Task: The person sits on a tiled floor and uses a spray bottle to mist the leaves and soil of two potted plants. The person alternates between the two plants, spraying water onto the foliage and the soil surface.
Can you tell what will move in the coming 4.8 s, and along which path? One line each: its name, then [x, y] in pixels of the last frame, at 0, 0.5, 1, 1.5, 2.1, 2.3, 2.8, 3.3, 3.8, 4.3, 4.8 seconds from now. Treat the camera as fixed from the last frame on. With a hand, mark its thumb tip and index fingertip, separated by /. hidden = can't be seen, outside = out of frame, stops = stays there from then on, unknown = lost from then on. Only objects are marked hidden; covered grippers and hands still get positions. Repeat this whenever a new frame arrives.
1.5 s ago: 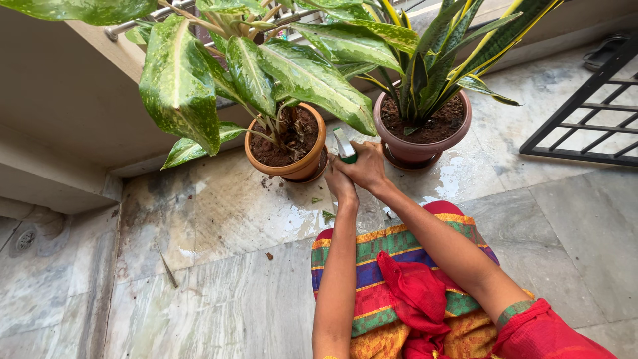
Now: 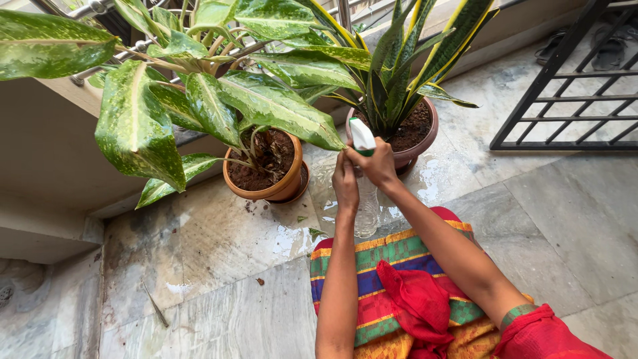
clear spray bottle with white and green nozzle: [365, 144] [376, 139] [377, 130] [353, 110] [326, 126] [319, 129] [314, 138] [302, 148] [287, 153] [266, 164] [255, 168]
left hand: [345, 156]/[350, 144] [356, 156]/[357, 139] [355, 150]/[355, 137] [333, 136]/[338, 121] [308, 149]/[306, 132] [301, 153]/[301, 134] [294, 163]/[294, 142] [285, 171]/[284, 151] [271, 178]/[271, 157] [250, 189]/[258, 170] [244, 190]/[256, 177]
right hand: [347, 149]/[360, 145] [353, 147]/[361, 139] [352, 141]/[356, 126] [329, 124]/[335, 120] [303, 141]/[305, 134] [300, 147]/[302, 138] [292, 156]/[295, 146] [280, 164]/[285, 154] [268, 176]/[273, 158] [248, 192]/[254, 167] [242, 192]/[246, 177]

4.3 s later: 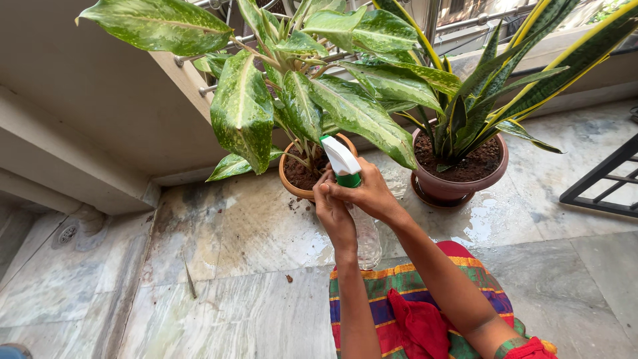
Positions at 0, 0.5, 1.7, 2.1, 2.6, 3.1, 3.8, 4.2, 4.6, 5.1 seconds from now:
clear spray bottle with white and green nozzle: [345, 167] [331, 168] [321, 176] [317, 178] [332, 182] [332, 189] [316, 183] [330, 180] [354, 175] [364, 165]
left hand: [327, 187]/[333, 171] [317, 187]/[326, 177] [309, 194]/[310, 176] [304, 197]/[307, 179] [316, 202]/[312, 181] [314, 211]/[309, 188] [304, 210]/[304, 190] [318, 206]/[313, 184] [334, 198]/[333, 171] [341, 185]/[343, 162]
right hand: [326, 190]/[332, 167] [318, 188]/[321, 175] [311, 194]/[313, 177] [302, 197]/[310, 182] [316, 203]/[316, 180] [315, 214]/[312, 185] [306, 211]/[301, 186] [319, 207]/[315, 180] [334, 196]/[334, 164] [344, 182]/[346, 156]

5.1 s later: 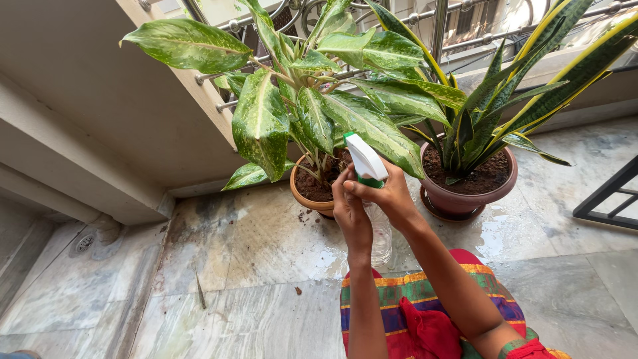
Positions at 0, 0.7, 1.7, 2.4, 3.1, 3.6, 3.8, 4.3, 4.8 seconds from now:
clear spray bottle with white and green nozzle: [370, 170] [403, 152] [415, 158] [439, 154] [446, 151] [451, 151] [452, 151] [475, 144] [478, 142]
left hand: [349, 188]/[351, 168] [379, 171]/[380, 151] [391, 171]/[395, 153] [417, 169]/[420, 153] [425, 166]/[435, 160] [428, 163]/[438, 158] [430, 165]/[441, 155] [454, 164]/[458, 152] [464, 164]/[458, 152]
right hand: [352, 185]/[353, 161] [382, 168]/[382, 151] [393, 171]/[399, 154] [419, 166]/[424, 152] [429, 165]/[434, 159] [432, 161]/[437, 157] [433, 163]/[440, 156] [456, 155]/[454, 154] [459, 152]/[461, 151]

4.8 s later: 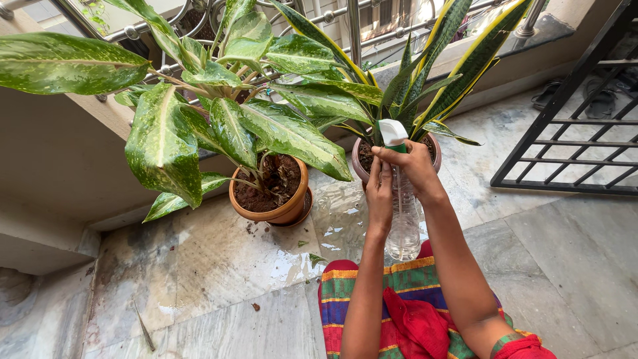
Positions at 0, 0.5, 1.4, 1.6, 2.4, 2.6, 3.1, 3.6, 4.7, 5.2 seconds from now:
clear spray bottle with white and green nozzle: [395, 139] [407, 133] [389, 143] [388, 146] [365, 154] [363, 158] [355, 168] [345, 169] [331, 175] [326, 178]
left hand: [385, 163]/[380, 149] [396, 161]/[390, 142] [382, 167]/[363, 138] [380, 171]/[364, 142] [357, 183]/[337, 154] [356, 187]/[342, 158] [346, 195]/[333, 164] [337, 196]/[323, 166] [324, 203]/[312, 174] [320, 207]/[309, 179]
right hand: [378, 152]/[381, 149] [387, 146]/[390, 141] [368, 156]/[371, 140] [366, 160]/[369, 142] [345, 174]/[346, 151] [340, 176]/[344, 154] [331, 185]/[337, 155] [320, 187]/[326, 158] [307, 195]/[312, 165] [303, 199]/[309, 174]

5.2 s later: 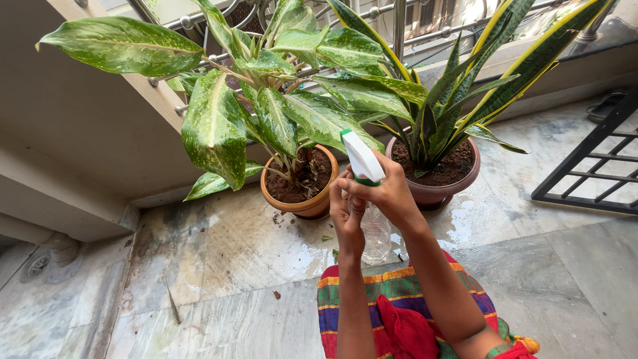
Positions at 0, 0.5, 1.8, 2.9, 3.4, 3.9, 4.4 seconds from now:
clear spray bottle with white and green nozzle: [367, 168] [354, 165] [341, 169] [327, 172] [321, 176] [311, 179] [307, 182]
left hand: [359, 195]/[349, 168] [348, 193]/[334, 168] [336, 196]/[322, 171] [324, 199]/[311, 174] [317, 199]/[302, 175] [308, 202]/[296, 180] [303, 204]/[294, 183]
right hand: [344, 185]/[350, 163] [333, 183]/[336, 160] [320, 189]/[323, 171] [309, 190]/[312, 169] [304, 193]/[307, 172] [295, 197]/[300, 183] [292, 199]/[296, 184]

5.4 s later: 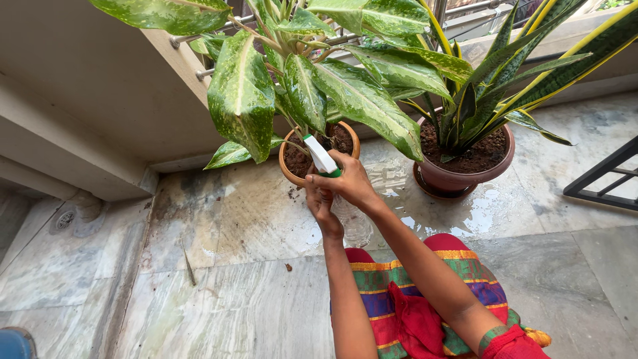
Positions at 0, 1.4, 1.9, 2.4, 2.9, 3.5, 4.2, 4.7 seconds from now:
clear spray bottle with white and green nozzle: [325, 163] [324, 167] [327, 172] [346, 163] [346, 167] [352, 171] [357, 171] [360, 171]
left hand: [321, 185]/[317, 165] [321, 186]/[319, 171] [322, 192]/[318, 177] [336, 184]/[329, 167] [341, 186]/[338, 173] [347, 191]/[345, 181] [353, 192]/[355, 185] [356, 192]/[355, 183]
right hand: [311, 180]/[320, 166] [313, 182]/[319, 174] [315, 185]/[321, 177] [330, 176]/[334, 170] [337, 181]/[343, 173] [343, 187]/[344, 176] [347, 187]/[354, 183] [353, 187]/[357, 184]

